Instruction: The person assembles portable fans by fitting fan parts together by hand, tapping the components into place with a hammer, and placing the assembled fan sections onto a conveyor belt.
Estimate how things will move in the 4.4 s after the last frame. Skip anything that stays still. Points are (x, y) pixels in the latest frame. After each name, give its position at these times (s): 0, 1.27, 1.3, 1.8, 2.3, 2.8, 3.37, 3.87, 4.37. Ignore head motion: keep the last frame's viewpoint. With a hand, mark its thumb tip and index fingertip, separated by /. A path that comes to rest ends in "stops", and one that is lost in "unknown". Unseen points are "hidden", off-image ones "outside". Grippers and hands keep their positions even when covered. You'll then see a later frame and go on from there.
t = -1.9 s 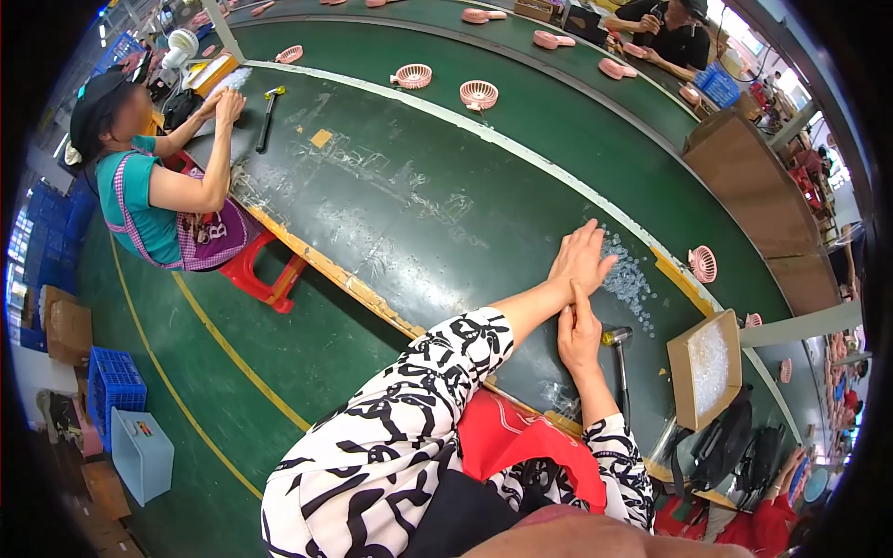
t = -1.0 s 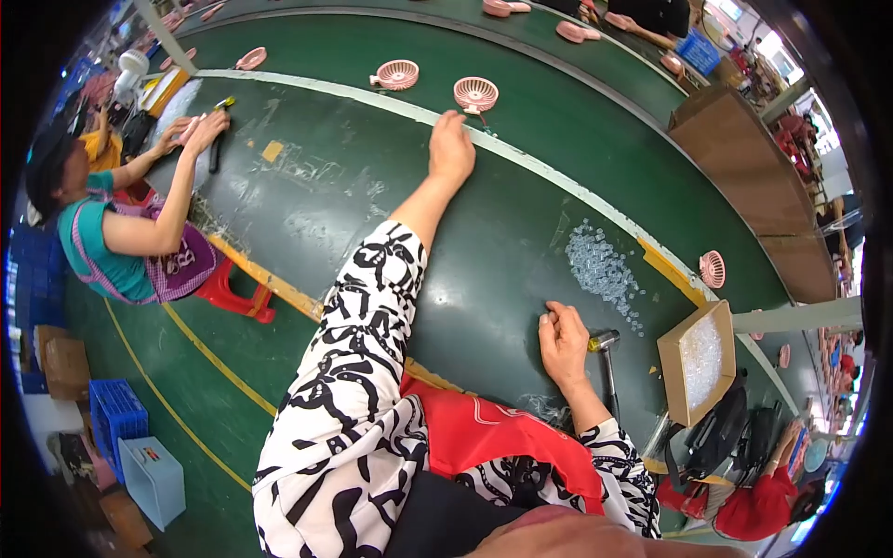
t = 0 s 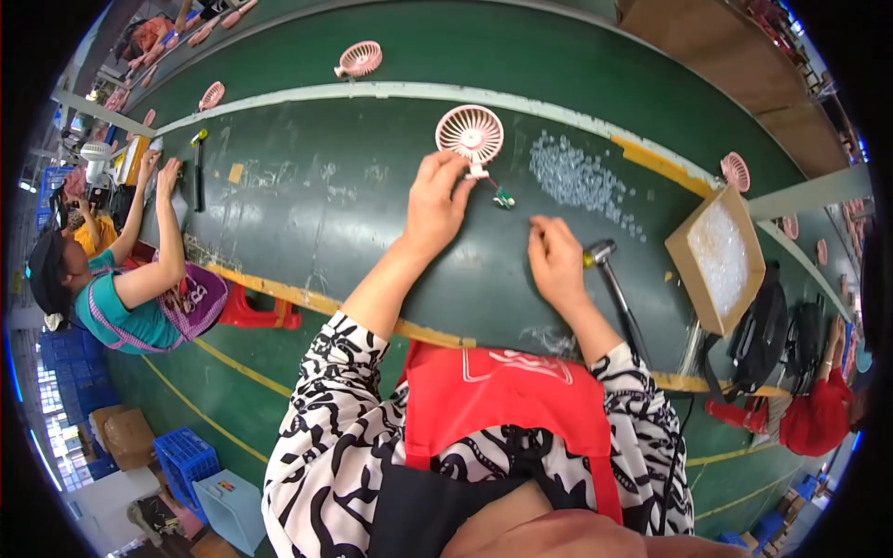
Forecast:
pink fan head with wired circuit board: (469, 135) (535, 270) (536, 269) (569, 307) (555, 320) (552, 298) (534, 287) (531, 290) (550, 314)
yellow-tipped hammer with black handle: (615, 289) (615, 289) (615, 289) (615, 289) (615, 289) (610, 282) (561, 280) (558, 285) (612, 291)
left hand: (469, 179)/(466, 161) (512, 271)/(511, 236) (512, 271)/(512, 237) (530, 267)/(532, 253) (524, 252)/(530, 266) (534, 234)/(526, 244) (529, 297)/(496, 228) (528, 298)/(493, 228) (536, 320)/(518, 246)
right hand: (535, 235)/(535, 222) (526, 278)/(520, 277) (526, 278)/(520, 277) (548, 272)/(546, 263) (557, 280)/(557, 275) (612, 286)/(623, 274) (564, 290)/(571, 271) (565, 298)/(564, 273) (576, 278)/(575, 270)

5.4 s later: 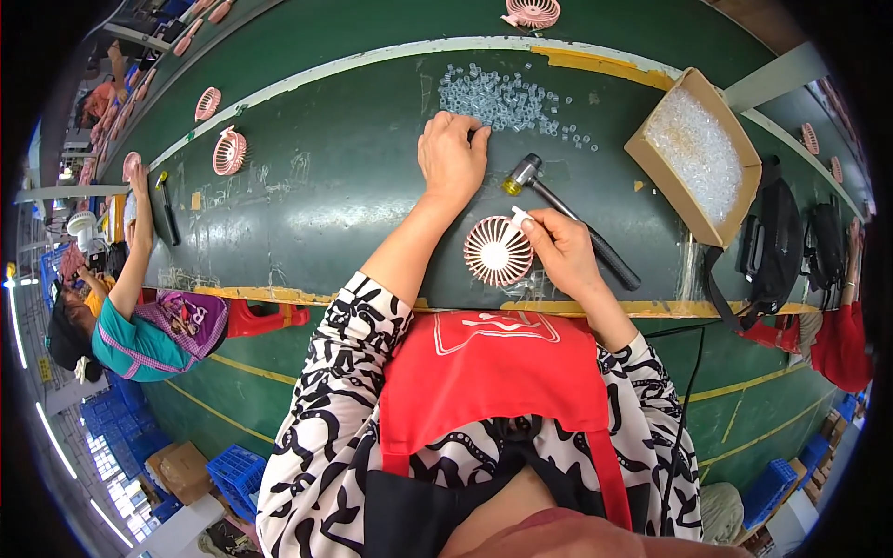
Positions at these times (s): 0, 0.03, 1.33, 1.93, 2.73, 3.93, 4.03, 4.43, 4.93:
pink fan head with wired circuit board: (498, 251) (498, 251) (480, 268) (479, 267) (327, 120) (453, 16) stops
pink fan head with wired circuit board: (229, 152) (229, 152) (229, 152) (229, 152) (229, 152) (251, 88) (266, 76) (410, 187) (419, 189)
left hand: (486, 135)/(476, 129) (486, 135)/(477, 129) (452, 215)/(461, 204) (462, 222)/(469, 214) (342, 120)/(337, 120) (277, 97)/(279, 98) (306, 95)/(301, 97) (418, 225)/(412, 205) (451, 229)/(441, 195)
right hand: (525, 225)/(522, 221) (526, 225)/(522, 221) (489, 220)/(479, 224) (479, 224)/(477, 228) (482, 200)/(477, 192) (483, 193)/(478, 186) (483, 193)/(480, 188) (487, 190)/(482, 183) (473, 219)/(477, 200)

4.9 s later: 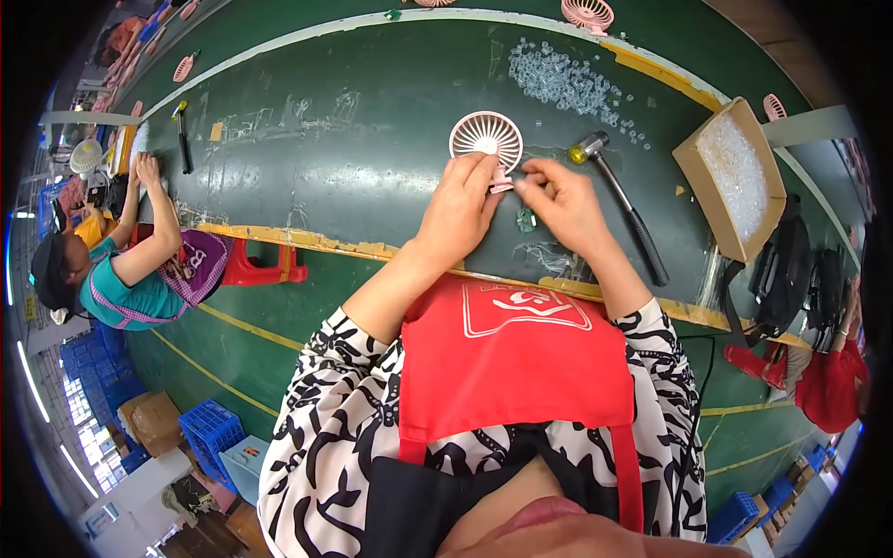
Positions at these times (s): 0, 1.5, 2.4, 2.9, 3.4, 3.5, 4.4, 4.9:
pink fan head with wired circuit board: (486, 144) (516, 139) (517, 229) (534, 232) (513, 207) (513, 204) (508, 206) (508, 210)
yellow-tipped hammer with black handle: (621, 199) (621, 199) (621, 199) (621, 199) (616, 198) (613, 200) (559, 215) (624, 217)
left hand: (497, 195)/(496, 158) (501, 168)/(510, 149) (513, 176)/(522, 188) (537, 178)/(544, 191) (531, 166)/(515, 170) (528, 171)/(509, 146) (521, 236)/(483, 160) (521, 241)/(486, 165)
right hand: (520, 189)/(525, 172) (521, 187)/(515, 184) (551, 198)/(551, 195) (569, 208)/(568, 205) (610, 199)/(621, 186) (613, 205)/(622, 196) (557, 227)/(563, 205) (567, 189)/(572, 172)

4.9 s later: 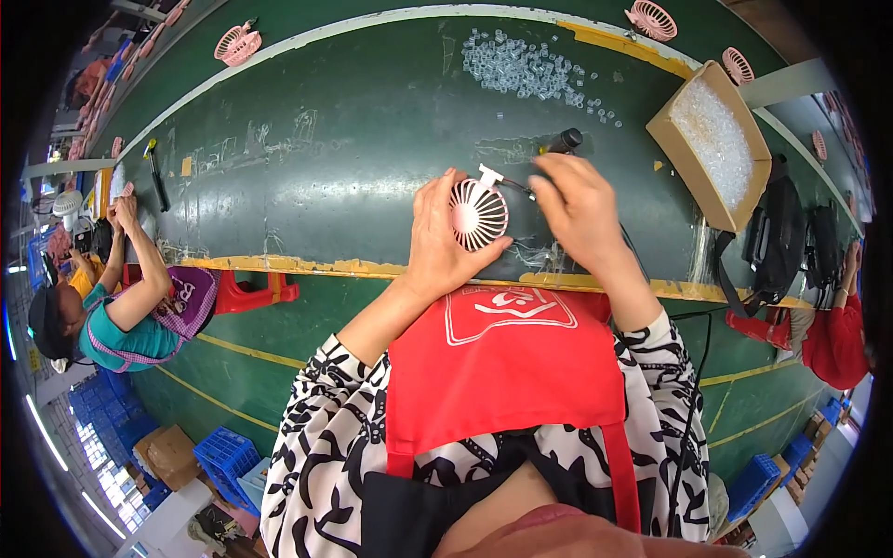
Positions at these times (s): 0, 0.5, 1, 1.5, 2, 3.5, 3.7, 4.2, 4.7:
pink fan head with wired circuit board: (477, 213) (521, 213) (544, 210) (549, 227) (550, 234) (554, 201) (556, 192) (564, 129) (557, 134)
left hand: (498, 240)/(452, 168) (516, 229)/(503, 174) (492, 124)/(493, 113) (506, 186)/(512, 177) (505, 197)/(513, 188) (514, 199)/(517, 186) (519, 201)/(519, 185) (507, 201)/(514, 176) (513, 208)/(514, 183)
right hand: (538, 182)/(542, 164) (535, 189)/(531, 188) (549, 190)/(540, 193) (538, 189)/(526, 199) (532, 197)/(522, 207) (551, 202)/(546, 191) (552, 199)/(550, 190) (545, 212)/(544, 202) (538, 209)/(537, 203)

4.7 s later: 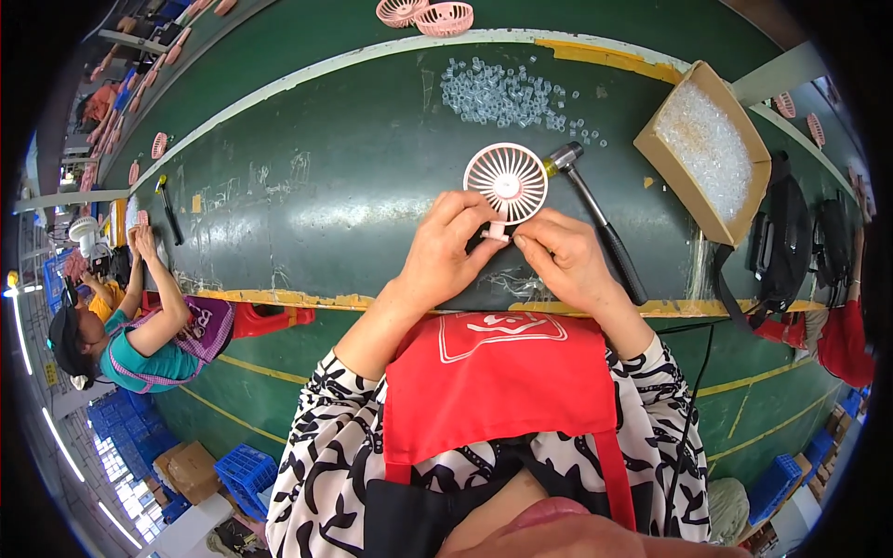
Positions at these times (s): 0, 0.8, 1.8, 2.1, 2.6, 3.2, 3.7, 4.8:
pink fan head with wired circuit board: (505, 184) (343, 40) outside stops
pink fan head with wired circuit board: (400, 11) (400, 11) outside outside (452, 166) (438, 189) (430, 188) (436, 185)
left hand: (498, 239)/(495, 216) (376, 96)/(351, 71) (524, 26)/(505, 1) (475, 22)/(450, 13) (444, 219)/(429, 201) (480, 218)/(478, 193) (475, 210)/(470, 176) (474, 213)/(467, 176)
right hand: (522, 240)/(520, 234) (590, 219)/(596, 207) (583, 220)/(591, 209) (583, 221)/(591, 212) (594, 210)/(599, 201) (501, 217)/(505, 206) (490, 217)/(483, 214) (499, 223)/(490, 210)

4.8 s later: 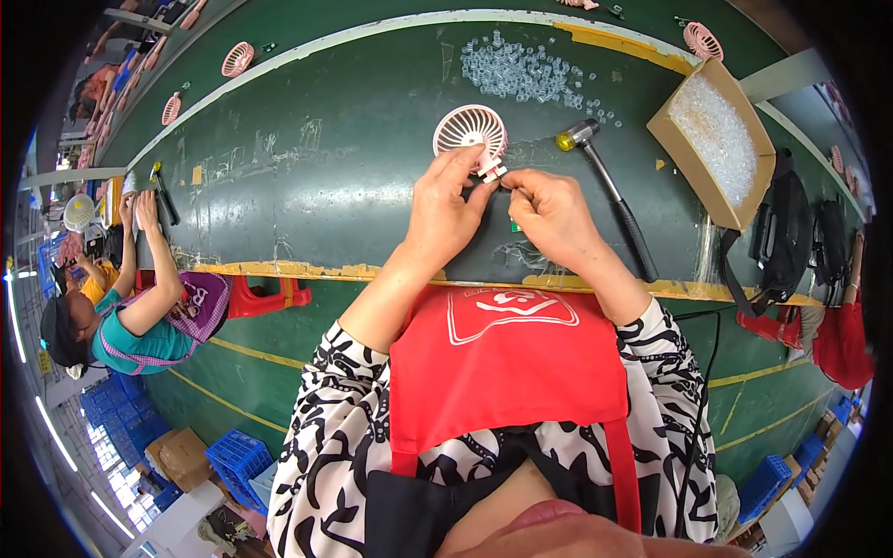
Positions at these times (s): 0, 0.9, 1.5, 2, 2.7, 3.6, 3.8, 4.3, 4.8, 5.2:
pink fan head with wired circuit board: (470, 138) (489, 222) (505, 229) (486, 176) (484, 183) (481, 189) (484, 189) (507, 228) (511, 238) (522, 228)
yellow-tipped hammer with black handle: (611, 187) (611, 187) (611, 187) (605, 181) (622, 140) (598, 187) (602, 182) stops
left hand: (489, 185)/(484, 146) (489, 170)/(499, 180) (513, 172)/(518, 186) (512, 182)/(472, 133) (508, 211)/(454, 147) (505, 216)/(459, 153) (505, 217)/(464, 154) (512, 221)/(495, 175) (519, 195)/(522, 197) (475, 104)/(470, 99)
right hand: (516, 195)/(506, 182) (528, 191)/(526, 187) (536, 189)/(535, 186) (602, 188)/(611, 179) (583, 161)/(596, 136) (595, 197)/(596, 190) (603, 192)/(606, 185) (525, 195)/(521, 187) (532, 200)/(523, 197) (539, 195)/(531, 197)

